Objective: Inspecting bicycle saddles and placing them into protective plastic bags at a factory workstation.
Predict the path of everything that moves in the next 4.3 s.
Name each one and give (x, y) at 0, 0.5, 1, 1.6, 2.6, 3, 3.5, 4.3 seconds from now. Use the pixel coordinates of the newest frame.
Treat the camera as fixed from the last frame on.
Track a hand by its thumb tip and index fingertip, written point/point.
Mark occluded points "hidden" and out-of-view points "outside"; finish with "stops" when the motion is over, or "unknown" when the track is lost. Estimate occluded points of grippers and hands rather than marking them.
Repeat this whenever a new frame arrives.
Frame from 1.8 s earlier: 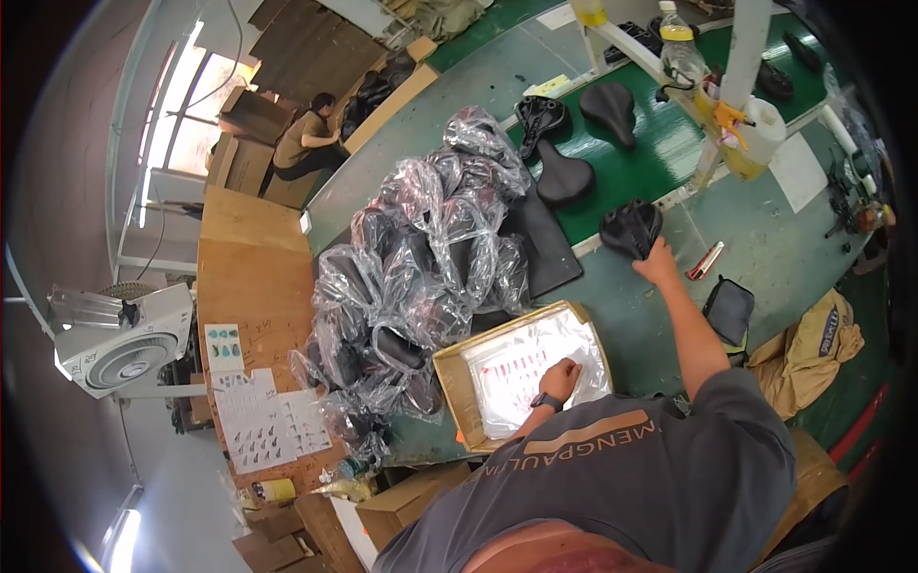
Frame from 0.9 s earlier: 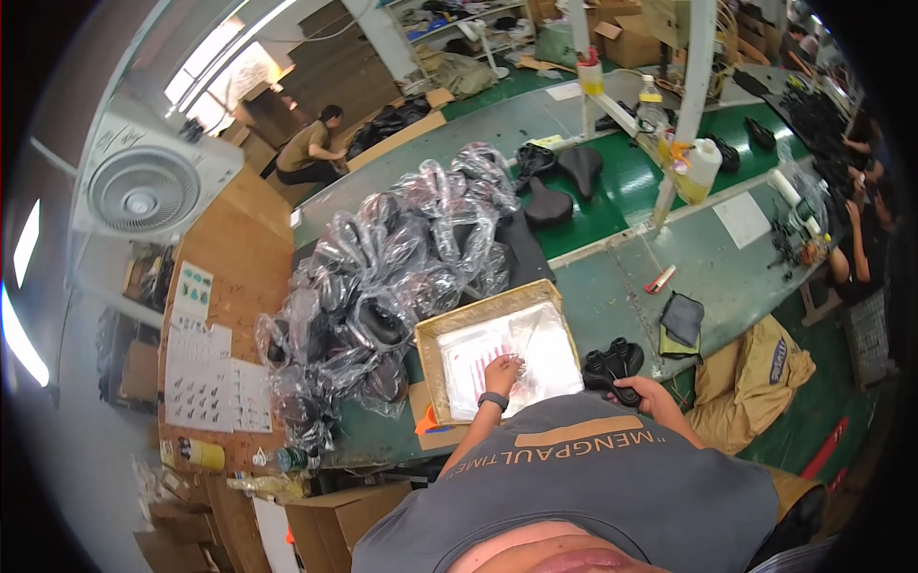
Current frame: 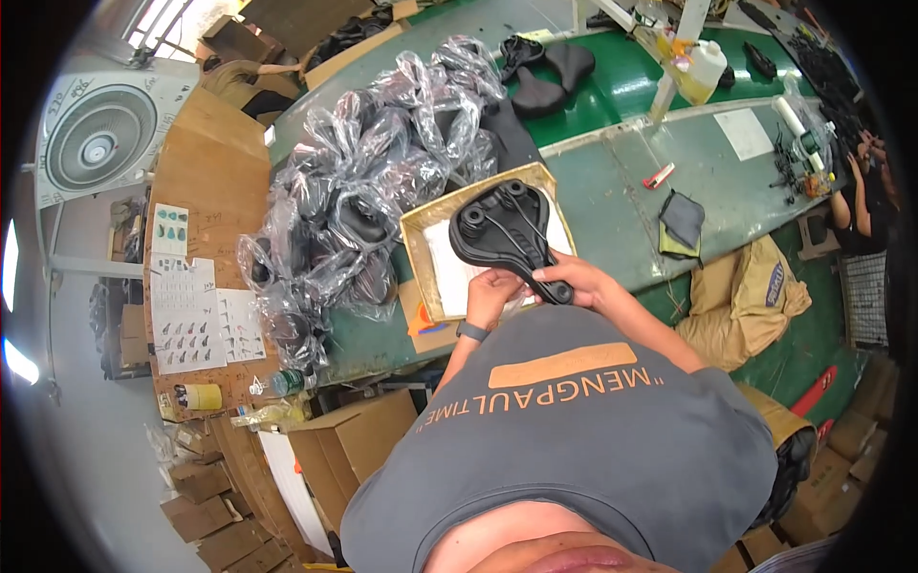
black bicycle saddle with metal rails: (506, 233) (511, 216) (499, 231) (493, 236) (239, 305) hidden hidden hidden
clear plastic bag with red print: (495, 272) (482, 272) (484, 297) (478, 226) (243, 303) hidden hidden hidden
clear plastic bag with red print: hidden hidden hidden hidden (514, 237) (544, 251) (528, 207) (501, 232)
left hand: (516, 279)/(517, 277) (465, 278)/(471, 277) (460, 254)/(472, 246) (489, 264)/(497, 260) (324, 246)/(314, 242) (539, 249)/(524, 224) (480, 206)/(489, 202) (519, 245)/(529, 263)
right hand: (539, 276)/(523, 255) (541, 268)/(531, 251) (549, 283)/(527, 244) (539, 281)/(540, 212) (551, 228)/(548, 200) (553, 216)/(545, 194) (571, 222)/(578, 190) (566, 102)/(582, 91)

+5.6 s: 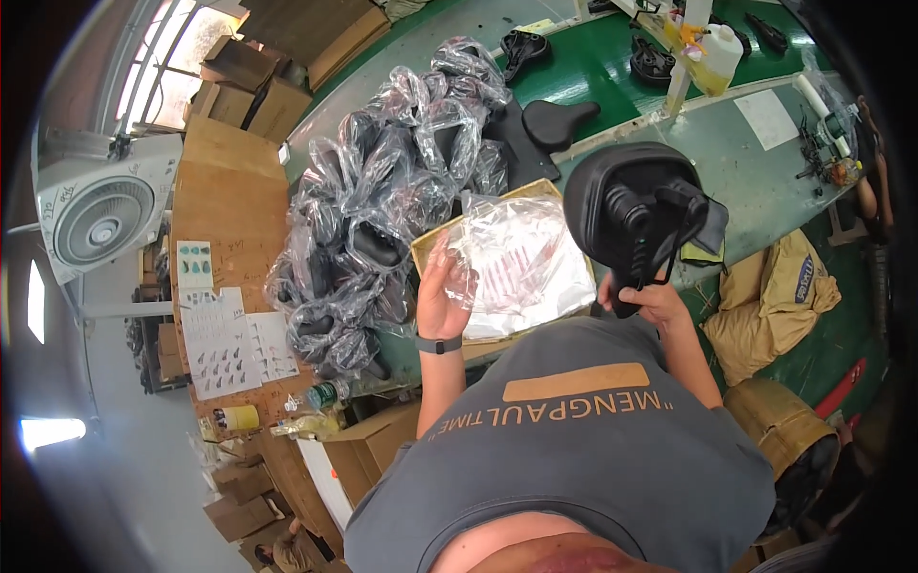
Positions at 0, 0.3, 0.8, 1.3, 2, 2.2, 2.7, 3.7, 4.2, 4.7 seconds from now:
wide black bicycle saddle: (635, 215) (541, 242) (541, 260) (328, 232) hidden hidden hidden hidden hidden hidden
clear plastic bag with red print: (505, 255) (508, 293) (555, 242) (336, 237) hidden hidden hidden hidden hidden hidden
black bicycle saddle: (554, 122) (554, 122) (554, 122) (554, 122) (554, 122) (554, 122) (546, 128) (627, 249) (627, 261) (627, 263)
left hand: (440, 255)/(446, 236) (473, 254)/(489, 246) (509, 323)/(521, 314) (346, 267)/(349, 249) (573, 303)/(577, 288) (564, 289)/(562, 272) (556, 288)/(547, 276) (553, 249)/(553, 251) (566, 261)/(562, 264) (529, 262)/(534, 272)
right hand: (623, 295)/(606, 263) (568, 313)/(560, 269) (567, 294)/(566, 266) (551, 302)/(532, 264) (609, 303)/(607, 266) (620, 263)/(621, 229) (576, 126)/(567, 99) (643, 250)/(631, 269) (622, 285)/(624, 292) (619, 283)/(617, 290)

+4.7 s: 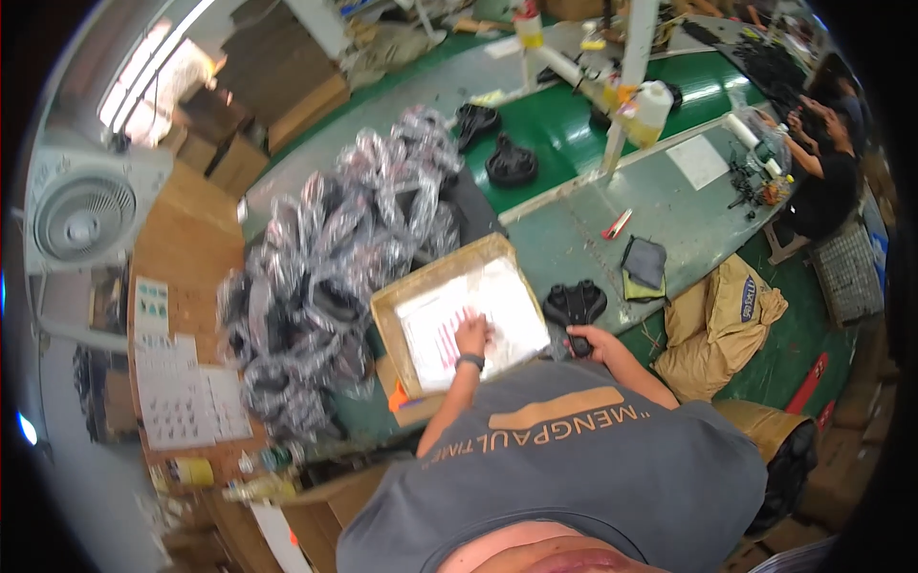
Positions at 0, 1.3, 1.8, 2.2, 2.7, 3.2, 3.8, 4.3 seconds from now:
black bicycle saddle: (575, 308) (465, 304) (464, 307) (470, 310) (462, 255) (322, 310) hidden hidden
clear plastic bag with red print: (470, 329) (475, 355) (457, 364) (436, 308) (464, 259) (335, 306) hidden hidden
clear plastic bag with red print: hidden hidden hidden hidden hidden (454, 299) (477, 303) (508, 297)
left hand: (483, 313)/(488, 323) (470, 344)/(478, 345) (413, 339)/(418, 341) (455, 339)/(456, 334) (444, 349)/(445, 331) (327, 326)/(334, 318) (464, 302)/(453, 291) (499, 290)/(497, 285)
right hand: (569, 327)/(568, 334) (492, 340)/(481, 325) (505, 350)/(490, 313) (518, 337)/(503, 285) (484, 301)/(488, 274) (493, 317)/(496, 319) (521, 297)/(522, 275) (528, 267)/(526, 250)

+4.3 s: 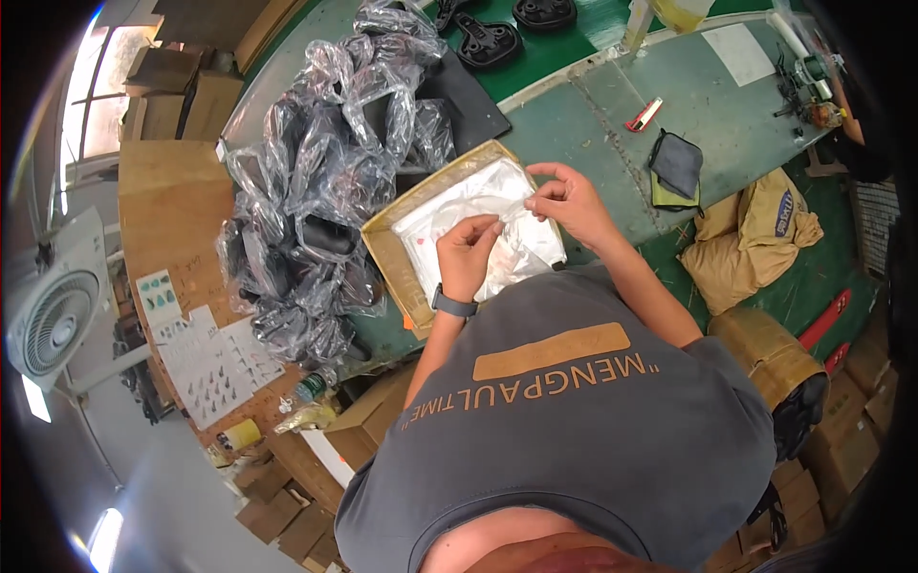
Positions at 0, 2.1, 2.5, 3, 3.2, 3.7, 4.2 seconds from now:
black bicycle saddle with metal rails: (488, 43) (598, 218) (604, 228) (592, 228) (551, 238) (529, 236) (481, 276)
clear plastic bag with red print: (509, 236) (499, 261) (503, 268) (506, 278) (504, 301) (487, 293) (469, 327)
left hand: (498, 227)/(495, 219) (476, 279)/(475, 279) (483, 270)/(481, 268) (489, 264)/(486, 260) (499, 266)/(499, 261) (439, 286)/(448, 282) (433, 275)/(438, 267)
right hand: (532, 201)/(529, 174) (592, 185)/(613, 161) (608, 233)/(623, 223) (600, 276)/(593, 255) (573, 312)/(554, 274) (549, 300)/(538, 272) (537, 335)/(517, 273)

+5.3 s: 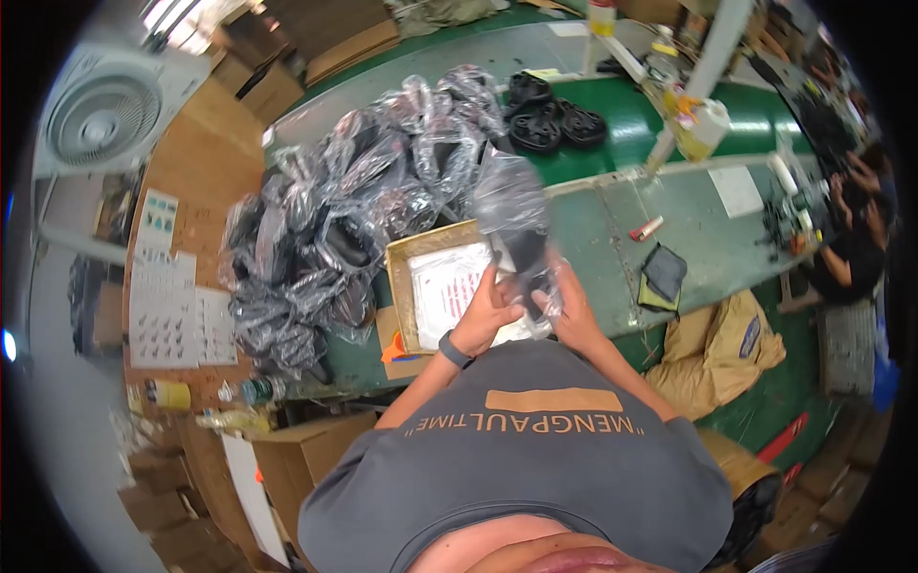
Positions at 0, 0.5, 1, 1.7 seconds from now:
black bicycle saddle with metal rails: (516, 229) (411, 283) (216, 250) hidden
clear plastic bag with red print: (512, 222) (417, 288) (217, 248) hidden
left hand: (523, 298)/(512, 261) (421, 300)/(434, 292) (319, 224)/(325, 223) (519, 283)/(510, 276)
right hand: (544, 288)/(557, 251) (559, 293)/(556, 269) (558, 323)/(558, 294) (604, 271)/(605, 250)

